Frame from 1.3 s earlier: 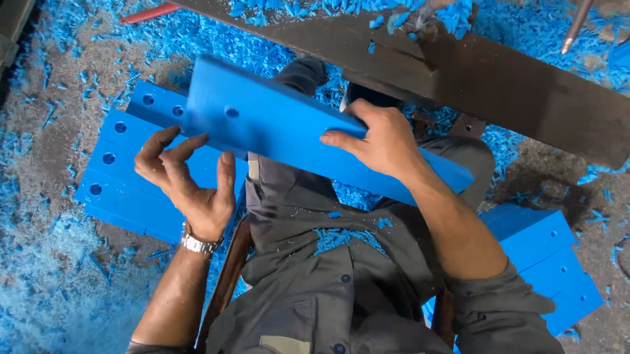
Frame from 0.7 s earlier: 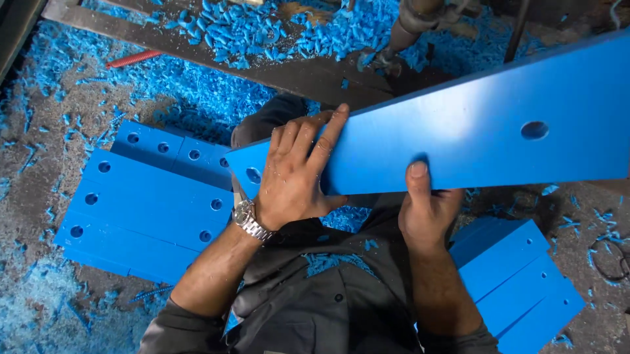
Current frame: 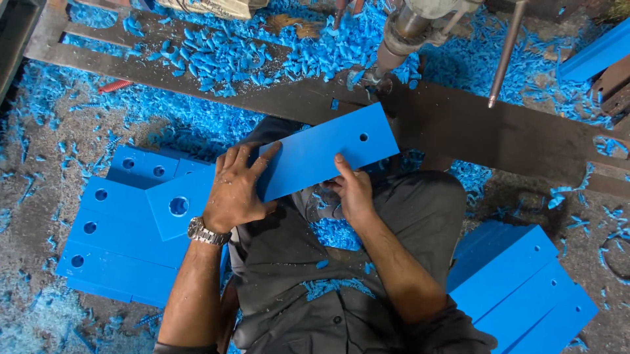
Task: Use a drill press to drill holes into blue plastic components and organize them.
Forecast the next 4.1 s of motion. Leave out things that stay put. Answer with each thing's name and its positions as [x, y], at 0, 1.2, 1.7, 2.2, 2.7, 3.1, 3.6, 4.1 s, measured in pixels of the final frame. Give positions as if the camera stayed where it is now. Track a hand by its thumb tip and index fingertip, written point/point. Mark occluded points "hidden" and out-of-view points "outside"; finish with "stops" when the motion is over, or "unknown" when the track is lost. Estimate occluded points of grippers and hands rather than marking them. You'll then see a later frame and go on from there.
blue plastic plate with two holes: [278, 169] [267, 178] [294, 149] [295, 123] [286, 133] [325, 136] [291, 133] [295, 154]
metal drill press feed lever: [507, 53] hidden [520, 48] [531, 37] [524, 38] [526, 39] [518, 40] [525, 40]
left hand: [272, 206]/[278, 143] [322, 190]/[321, 133] [350, 148]/[344, 91] [348, 124]/[343, 65] [340, 123]/[320, 66] [379, 143]/[383, 86] [348, 127]/[334, 70] [349, 163]/[355, 104]

